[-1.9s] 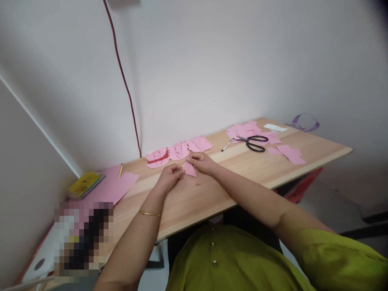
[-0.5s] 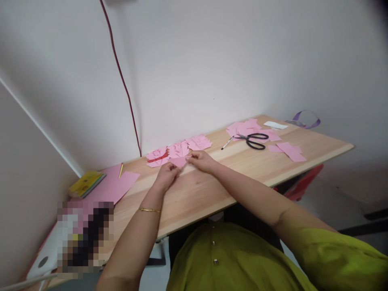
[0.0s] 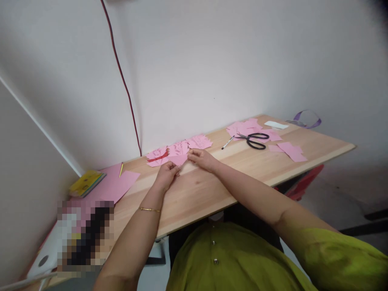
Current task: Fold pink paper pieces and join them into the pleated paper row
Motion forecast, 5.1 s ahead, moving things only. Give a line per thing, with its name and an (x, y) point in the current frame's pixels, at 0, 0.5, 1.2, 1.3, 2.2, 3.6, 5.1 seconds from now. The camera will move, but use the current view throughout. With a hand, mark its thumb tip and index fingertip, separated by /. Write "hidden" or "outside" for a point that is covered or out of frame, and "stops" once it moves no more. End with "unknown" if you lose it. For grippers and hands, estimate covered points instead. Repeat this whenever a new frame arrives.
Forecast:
folded pink paper piece: (179, 160) (181, 161) (183, 161) (183, 161) (181, 163) (180, 164) (183, 168)
left hand: (182, 166)/(178, 169) (184, 166)/(182, 170) (179, 163)/(176, 165) (175, 161)/(172, 164) stops
right hand: (187, 156)/(187, 159) (185, 163)/(182, 162) (184, 168)/(181, 166) (184, 169)/(181, 166) (187, 159)/(187, 160) (187, 160)/(188, 161) (186, 165)/(189, 166)

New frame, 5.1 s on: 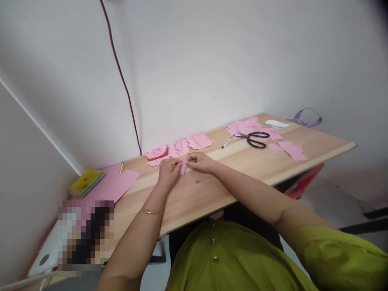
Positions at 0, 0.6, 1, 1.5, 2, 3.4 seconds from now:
right hand: (186, 164)/(189, 165) (185, 161)/(186, 164) (187, 157)/(188, 159) (188, 154)/(188, 157) (187, 156)/(187, 158) (190, 152)/(190, 155)

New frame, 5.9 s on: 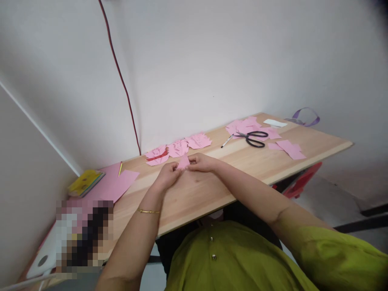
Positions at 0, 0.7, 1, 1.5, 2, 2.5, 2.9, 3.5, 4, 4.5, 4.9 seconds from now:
folded pink paper piece: (184, 163) (185, 164) (183, 164) (182, 164) (181, 163) (181, 163) (181, 162) (182, 162) (182, 159) (178, 159) (175, 156)
left hand: (185, 170)/(180, 172) (180, 165)/(176, 167) (177, 162)/(173, 165) (175, 162)/(171, 166) (173, 159)/(169, 165) (178, 162)/(175, 160) (179, 162)/(176, 163) (180, 159)/(178, 161) (176, 155)/(174, 158) (172, 157)/(172, 155) (166, 153)/(168, 153)
right hand: (186, 169)/(183, 168) (187, 166)/(187, 164) (186, 166)/(188, 165) (188, 161)/(190, 163) (190, 161)/(191, 164) (189, 159)/(191, 163) (188, 160)/(189, 163) (186, 162)/(186, 162) (188, 155)/(187, 153) (184, 158)/(186, 158) (180, 147)/(183, 154)

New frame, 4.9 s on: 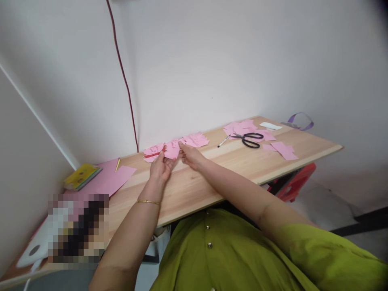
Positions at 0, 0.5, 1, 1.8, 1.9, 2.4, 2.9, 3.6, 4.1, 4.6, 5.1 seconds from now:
folded pink paper piece: (172, 152) (175, 153) (174, 153) (175, 152) (175, 152) (175, 152) (175, 151) (176, 152) (175, 155) (176, 158) (178, 158)
left hand: (164, 149)/(166, 149) (179, 157)/(174, 160) (178, 157)/(174, 160) (180, 158)/(176, 162) (180, 158)/(176, 162) (179, 157)/(175, 161) (178, 156)/(173, 160) (163, 148)/(164, 152) (177, 156)/(172, 158) (178, 157)/(177, 156) (174, 155)/(173, 155)
right hand: (177, 143)/(180, 151) (180, 150)/(186, 154) (178, 154)/(183, 155) (177, 156)/(182, 156) (179, 152)/(184, 154) (177, 157)/(180, 157) (178, 157)/(180, 159) (178, 159)/(178, 157) (180, 153)/(180, 154) (181, 158)/(180, 157) (185, 155)/(185, 155)

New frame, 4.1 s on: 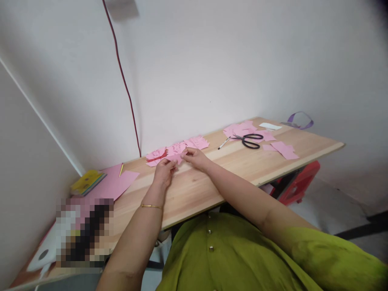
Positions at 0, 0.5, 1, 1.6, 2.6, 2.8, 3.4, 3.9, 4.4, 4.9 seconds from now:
left hand: (178, 159)/(173, 161) (179, 160)/(178, 160) (175, 158)/(174, 159) (170, 155)/(168, 157) (169, 154)/(168, 159) (174, 158)/(171, 161) (176, 161)/(172, 164) (176, 159)/(170, 165) (181, 162)/(177, 162) (181, 162)/(177, 164)

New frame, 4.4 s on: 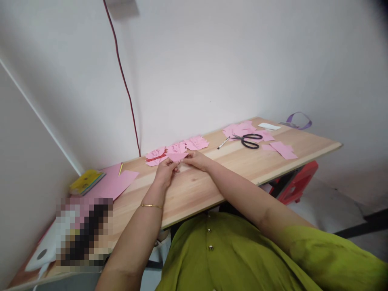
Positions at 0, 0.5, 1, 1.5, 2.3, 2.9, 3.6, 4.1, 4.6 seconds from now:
left hand: (181, 162)/(177, 162) (181, 162)/(177, 164) (181, 162)/(176, 164) (182, 161)/(176, 165) (179, 160)/(175, 164) (170, 156)/(167, 158) (181, 161)/(177, 164) (173, 161)/(171, 163) (173, 157)/(171, 159)

